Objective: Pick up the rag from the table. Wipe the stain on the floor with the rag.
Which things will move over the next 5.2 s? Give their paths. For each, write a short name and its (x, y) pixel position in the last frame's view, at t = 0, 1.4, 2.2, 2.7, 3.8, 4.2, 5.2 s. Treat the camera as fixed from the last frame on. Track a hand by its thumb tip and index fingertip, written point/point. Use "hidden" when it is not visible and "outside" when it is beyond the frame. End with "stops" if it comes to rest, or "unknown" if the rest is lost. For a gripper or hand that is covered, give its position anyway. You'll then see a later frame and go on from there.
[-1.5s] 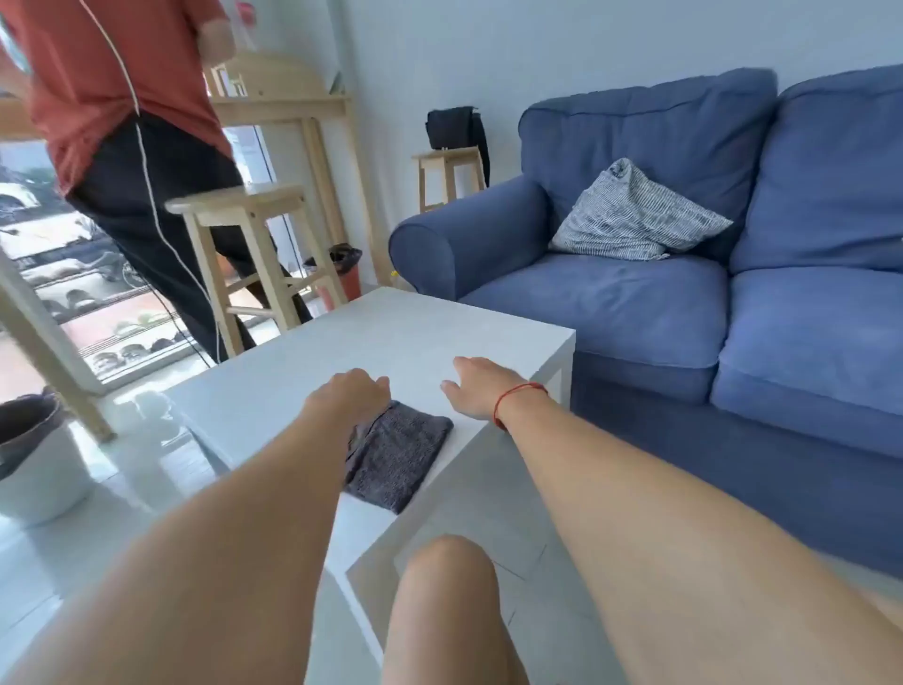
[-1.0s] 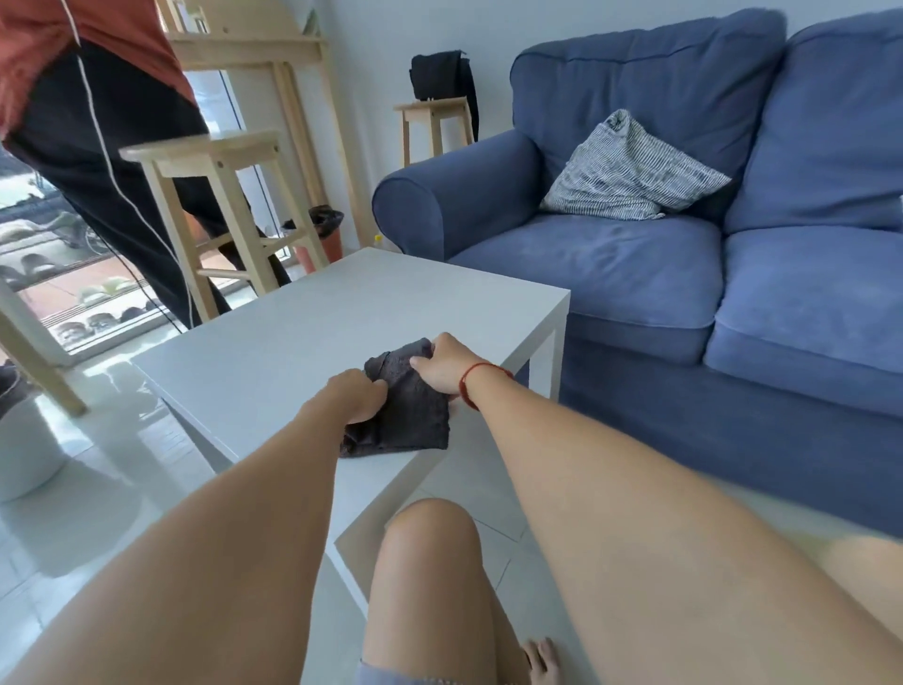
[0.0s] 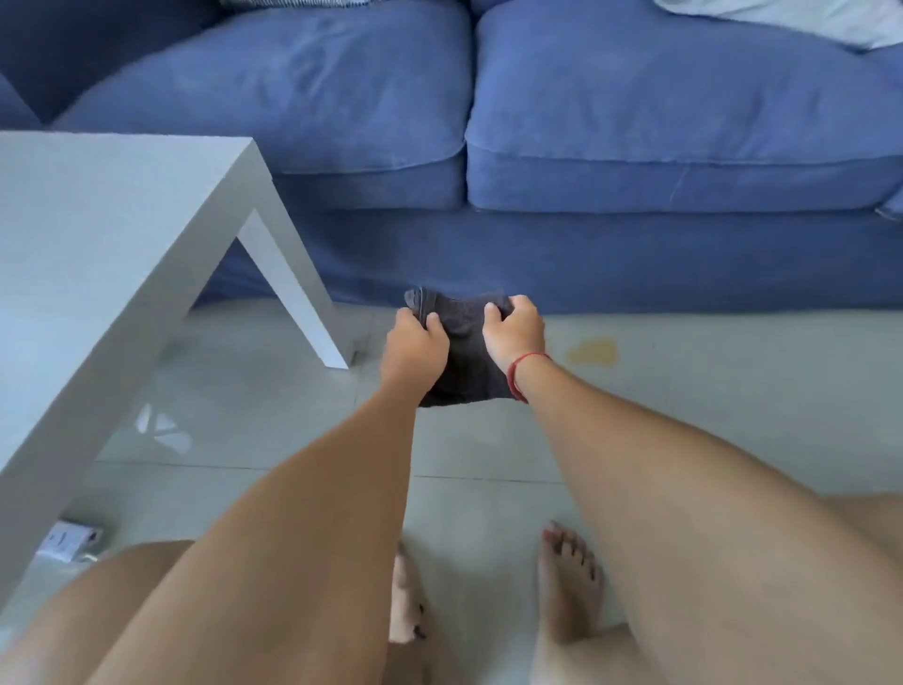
dark gray rag: (463, 350) (479, 410) (486, 395) (447, 387) (463, 389) (447, 364) (422, 373)
left hand: (429, 314)/(419, 324) (412, 383)/(393, 364) (411, 383)/(390, 359) (396, 387)/(388, 363) (384, 390)/(370, 368) (374, 396)/(357, 376) (373, 396)/(352, 376)
right hand: (494, 304)/(498, 311) (451, 404)/(462, 380) (465, 392)/(465, 371) (421, 388)/(424, 366) (442, 391)/(440, 370) (420, 359)/(425, 340) (389, 378)/(396, 354)

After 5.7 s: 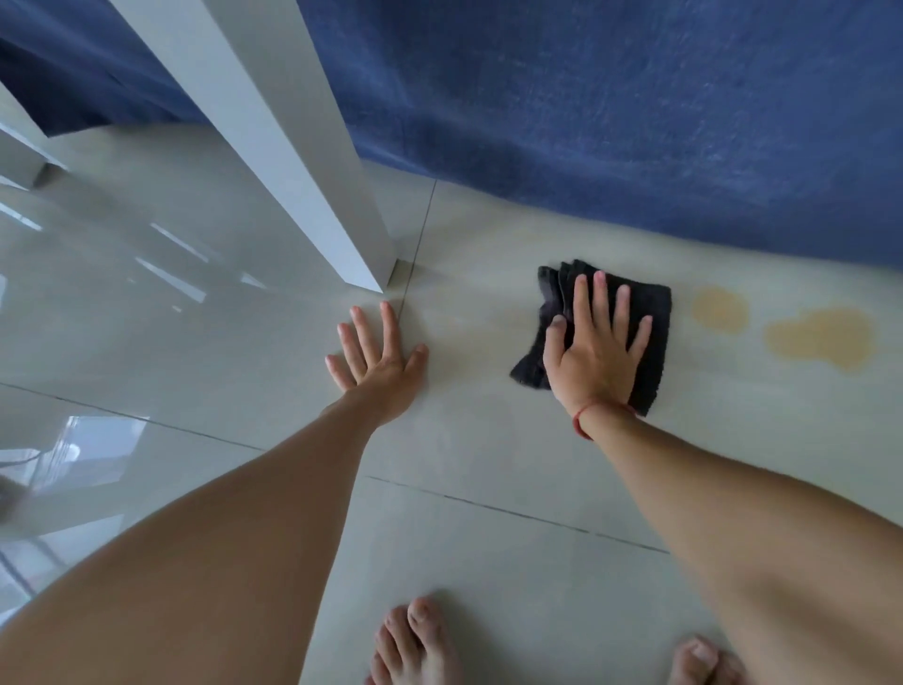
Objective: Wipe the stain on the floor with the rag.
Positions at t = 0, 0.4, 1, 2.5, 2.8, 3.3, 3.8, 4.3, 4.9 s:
dark gray rag: (598, 336) (530, 334) (691, 361) (703, 365) (708, 328) (664, 352) (677, 316) (709, 389) (751, 344)
left hand: (419, 346)/(387, 304) (419, 347)/(386, 306) (519, 324)/(502, 279) (557, 320)/(544, 274) (557, 320)/(545, 275) (558, 318)/(546, 275) (554, 319)/(545, 274) (578, 312)/(569, 261) (667, 329)/(649, 279)
right hand: (560, 323)/(582, 283) (470, 348)/(488, 298) (646, 349)/(685, 308) (665, 367)/(664, 327) (667, 307)/(693, 274) (631, 361)/(627, 320) (637, 299)/(664, 264) (672, 393)/(682, 345) (709, 326)/(738, 289)

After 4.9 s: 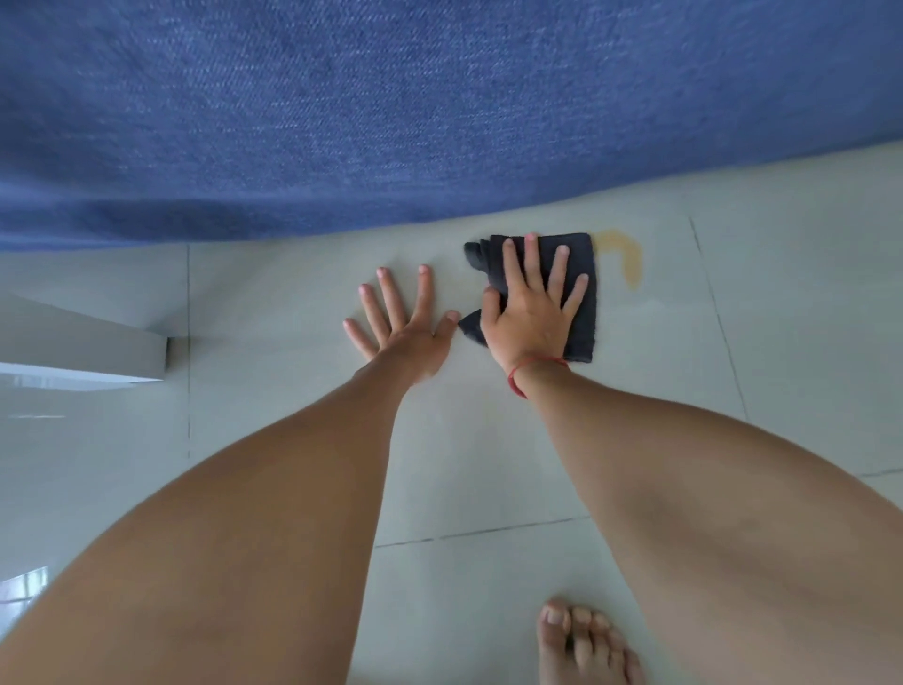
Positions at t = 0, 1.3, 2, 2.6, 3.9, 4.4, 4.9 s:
dark gray rag: (536, 295) (597, 296) (623, 308) (499, 299) (518, 311) (355, 342) (562, 252)
left hand: (453, 309)/(425, 267) (454, 310)/(430, 266) (452, 306)/(430, 263) (397, 315)/(398, 273) (273, 369)/(246, 332) (275, 367)/(248, 329) (356, 325)/(322, 285)
right hand: (494, 292)/(509, 246) (559, 283)/(576, 246) (587, 298)/(600, 259) (460, 313)/(452, 270) (477, 302)/(481, 266) (313, 366)/(306, 323) (527, 235)/(546, 206)

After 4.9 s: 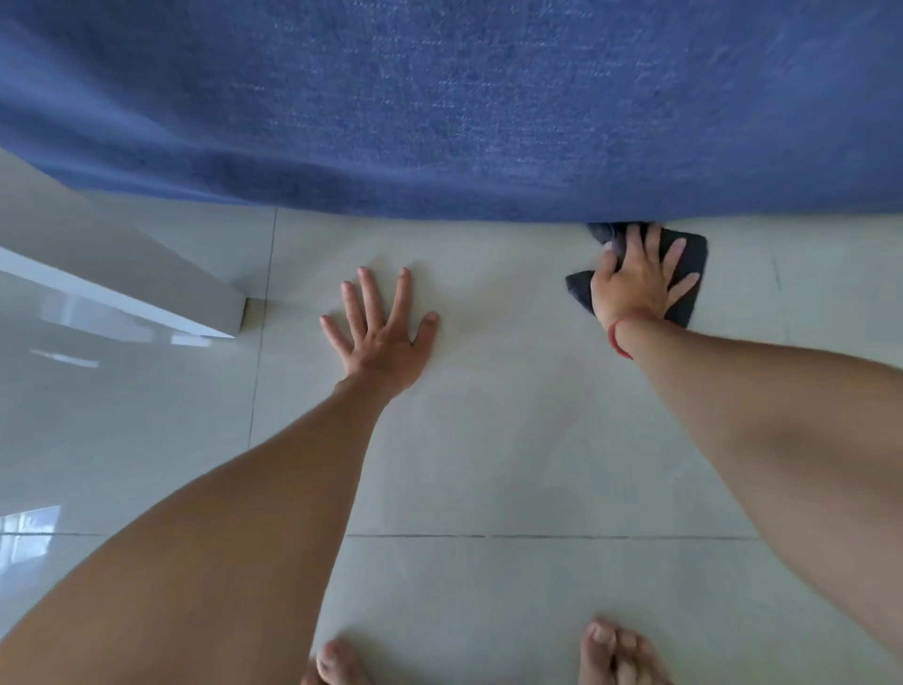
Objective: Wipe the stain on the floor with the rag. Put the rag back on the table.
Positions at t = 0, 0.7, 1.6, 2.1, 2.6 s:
dark gray rag: (642, 274) (478, 366) (423, 341) (355, 415) hidden
left hand: (433, 315)/(403, 270) (321, 358)/(304, 317) (414, 338)/(373, 324) (293, 375)/(295, 372) unknown
right hand: (611, 252)/(631, 227) (440, 375)/(433, 335) (440, 325)/(468, 326) (394, 359)/(430, 324) unknown

